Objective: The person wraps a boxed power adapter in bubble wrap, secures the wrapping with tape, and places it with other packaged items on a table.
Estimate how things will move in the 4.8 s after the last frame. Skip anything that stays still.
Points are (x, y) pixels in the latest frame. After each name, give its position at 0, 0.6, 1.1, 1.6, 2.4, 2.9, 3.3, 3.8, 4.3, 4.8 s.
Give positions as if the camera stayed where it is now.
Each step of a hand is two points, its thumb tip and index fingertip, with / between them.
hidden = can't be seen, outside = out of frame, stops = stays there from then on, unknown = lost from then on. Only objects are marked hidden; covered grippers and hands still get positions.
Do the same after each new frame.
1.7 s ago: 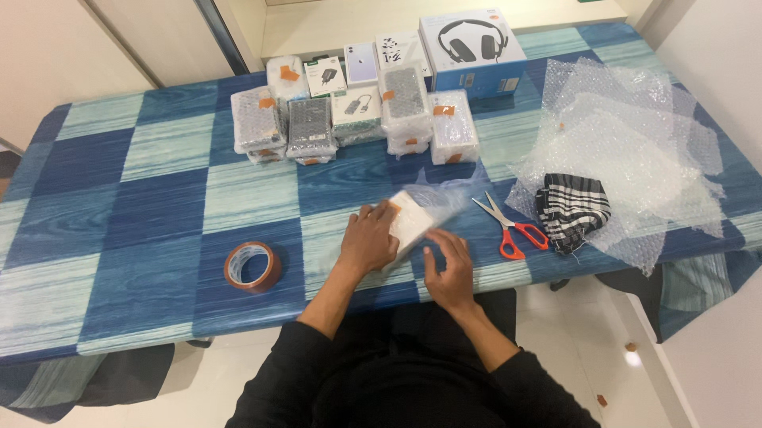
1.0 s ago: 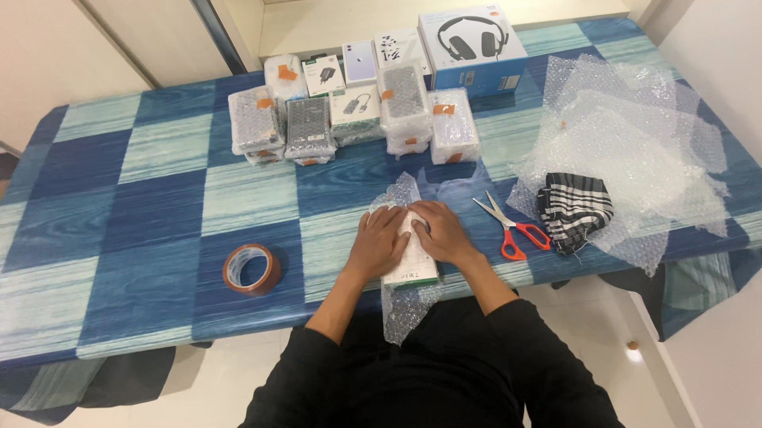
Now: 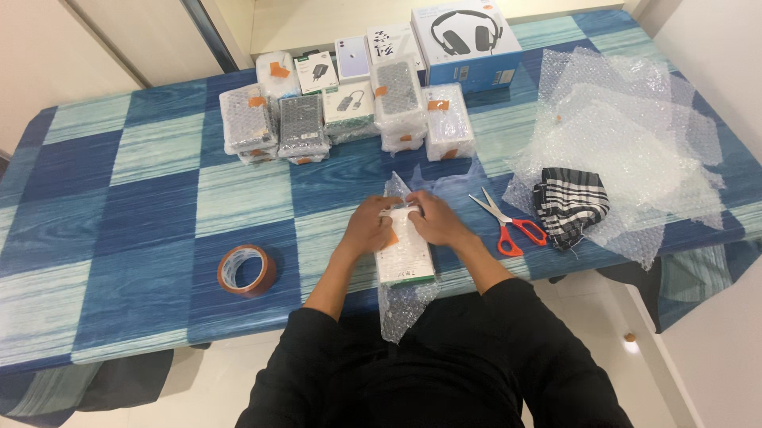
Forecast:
white and green box in bubble wrap: (404, 246) (407, 246) (406, 248) (408, 249) (408, 249) (401, 230) (399, 230) (393, 229) stops
red-handled scissors: (504, 220) (504, 220) (504, 220) (504, 220) (504, 220) (503, 220) (467, 212) (396, 204) stops
roll of brown tape: (246, 270) (246, 270) (246, 270) (246, 270) (246, 270) (246, 270) (246, 270) (246, 270) (246, 265) (336, 273)
left hand: (390, 209)/(402, 199) (410, 219)/(408, 212) (413, 224)/(384, 195) (407, 226)/(397, 216) (409, 243)/(408, 231) (399, 218)/(394, 210) (404, 232)/(396, 210) (402, 232)/(394, 215) (284, 266)/(205, 252) (350, 315)/(336, 238)
right hand: (410, 215)/(407, 200) (394, 185)/(404, 171) (399, 197)/(398, 198) (411, 223)/(408, 223) (440, 235)/(423, 232) (489, 251)/(512, 219) (459, 238)/(468, 214) (403, 230)/(396, 210) (432, 238)/(427, 227) (371, 262)/(356, 238)

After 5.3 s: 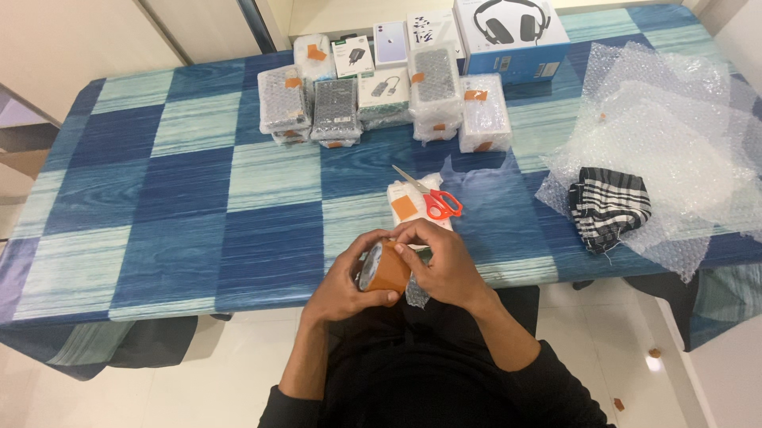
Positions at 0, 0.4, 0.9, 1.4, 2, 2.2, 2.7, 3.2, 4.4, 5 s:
red-handled scissors: (427, 194) (427, 194) (427, 194) (427, 194) (427, 193) (428, 191) (467, 243) (452, 261) (459, 256) (511, 217)
roll of brown tape: (383, 269) (389, 283) (409, 296) (402, 307) (390, 289) (387, 288) (366, 287) (369, 290) (349, 274) (303, 225)
left hand: (399, 303)/(392, 236) (408, 296)/(401, 253) (419, 321)/(408, 254) (406, 326)/(417, 276) (397, 318)/(400, 252) (397, 319)/(397, 249) (372, 324)/(376, 242) (371, 326)/(380, 245) (364, 300)/(359, 214) (338, 230)/(319, 186)
right hand: (394, 245)/(399, 246) (403, 246)/(407, 247) (411, 245)/(412, 248) (408, 259)/(416, 262) (431, 212)/(443, 207) (434, 210)/(444, 203) (473, 271)/(472, 256) (471, 290)/(470, 276) (464, 290)/(460, 265) (514, 244)/(533, 221)

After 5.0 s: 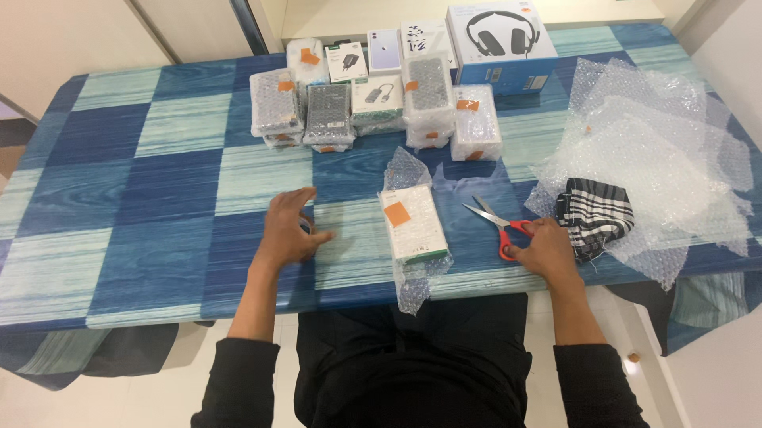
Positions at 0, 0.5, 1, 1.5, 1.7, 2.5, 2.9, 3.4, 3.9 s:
cut piece of brown tape: hidden (399, 236) (418, 241) (401, 240) (401, 235) (419, 202) (417, 206) (414, 210) (413, 213)
left hand: (334, 234)/(315, 189) (386, 263)/(399, 218) (394, 256)/(416, 219) (401, 171)/(389, 155) (413, 162)/(397, 146) (413, 209)/(411, 207) (416, 224)/(412, 212) stops
right hand: (506, 251)/(524, 228) (425, 255)/(422, 233) (438, 246)/(430, 249) (407, 238)/(413, 208) (402, 232)/(414, 203) (424, 203)/(413, 202) (425, 196)/(423, 193) (422, 213)/(416, 210) (423, 219)/(421, 220)

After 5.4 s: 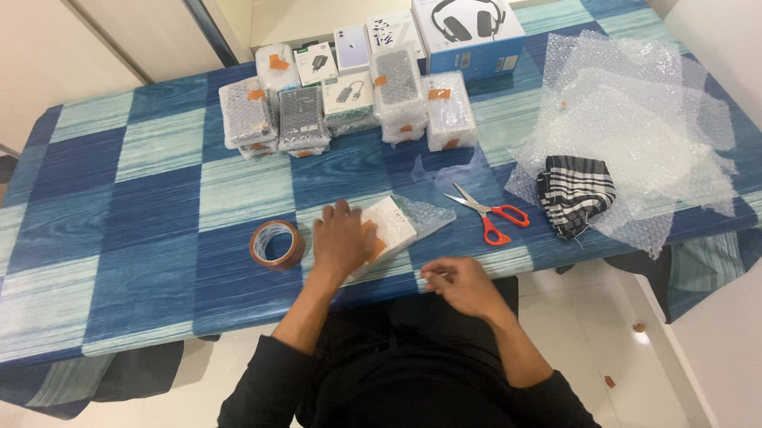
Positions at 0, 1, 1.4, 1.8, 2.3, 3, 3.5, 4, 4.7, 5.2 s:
white and green box in bubble wrap: (381, 232) (394, 216) (392, 219) (395, 220) (398, 225) (393, 218) (396, 221) stops
cut piece of brown tape: (376, 247) hidden hidden hidden hidden (413, 235) (415, 238) stops
left hand: (374, 228)/(357, 216) (374, 211)/(379, 206) (384, 209)/(386, 209) (385, 210)/(387, 210) (385, 210)/(387, 207) (390, 213)/(380, 182) (392, 211)/(382, 182) (391, 211)/(384, 184) (393, 213)/(386, 187) (394, 214)/(394, 199)
right hand: (428, 278)/(421, 272) (399, 203)/(408, 191) (407, 205)/(407, 194) (414, 206)/(411, 206) (416, 206)/(414, 201) (434, 215)/(438, 179) (415, 203)/(419, 194) (418, 224)/(406, 194) (414, 211)/(426, 195) (405, 206)/(414, 166)

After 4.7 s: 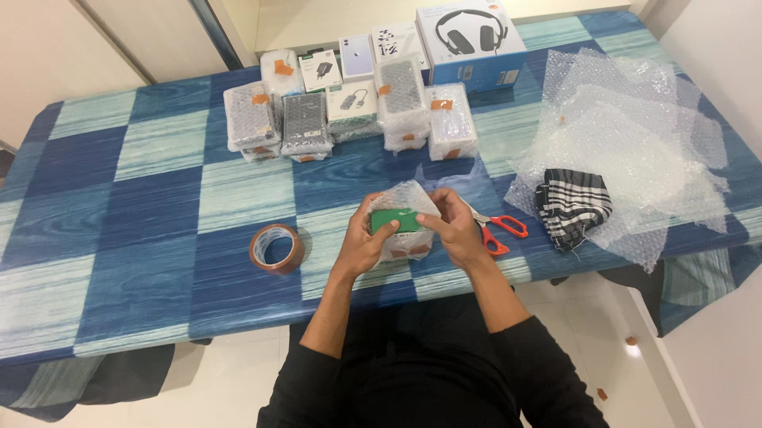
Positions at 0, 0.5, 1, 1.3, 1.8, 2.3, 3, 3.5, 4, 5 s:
white and green box in bubble wrap: (399, 231) (404, 233) (406, 234) (405, 231) (403, 230) (408, 225) (390, 236) (382, 243) (382, 235) (382, 235)
roll of brown tape: (276, 248) (276, 248) (276, 248) (276, 248) (276, 248) (276, 248) (276, 248) (276, 248) (282, 248) (380, 277)
cut piece of brown tape: (419, 250) (420, 251) (421, 248) (423, 246) (420, 245) (420, 234) (395, 232) (396, 238) stops
left hand: (397, 219)/(391, 194) (398, 221)/(398, 206) (399, 222)/(402, 215) (418, 246)/(402, 215) (407, 228)/(392, 195) (399, 205)/(396, 190) (380, 225)/(388, 208) (382, 231)/(388, 206) (307, 263)/(263, 231) (384, 318)/(378, 239)
right hand: (417, 218)/(429, 203) (410, 213)/(420, 174) (423, 211)/(411, 202) (421, 202)/(413, 194) (428, 232)/(420, 228) (422, 217)/(412, 217) (404, 234)/(390, 224) (404, 235)/(393, 224) (446, 230)/(438, 223) (395, 274)/(386, 267)

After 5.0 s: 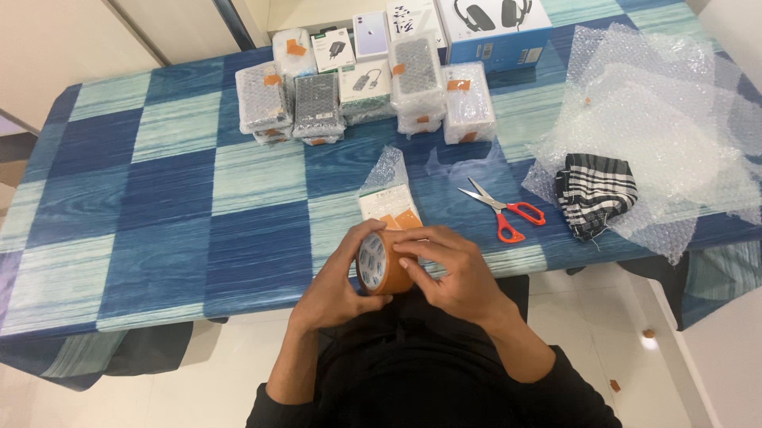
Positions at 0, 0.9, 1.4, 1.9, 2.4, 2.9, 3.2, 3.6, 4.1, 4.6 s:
roll of brown tape: (385, 263) (389, 286) (391, 285) (396, 287) (394, 291) (399, 296) (397, 299) (401, 303) (387, 293) (373, 282)
left hand: (389, 304)/(384, 223) (399, 318)/(401, 251) (399, 300)/(406, 246) (405, 312)/(412, 249) (406, 297)/(412, 251) (420, 299)/(414, 249) (418, 295)/(408, 256) (425, 292)/(429, 268) (408, 282)/(411, 248) (395, 274)/(394, 231)
right hand: (400, 259)/(391, 252) (419, 267)/(424, 274) (424, 267)/(425, 243) (423, 263)/(417, 261) (425, 262)/(431, 266) (430, 254)/(438, 261) (425, 258)/(434, 260) (431, 252)/(435, 260) (479, 223)/(485, 207) (507, 234)/(518, 214)

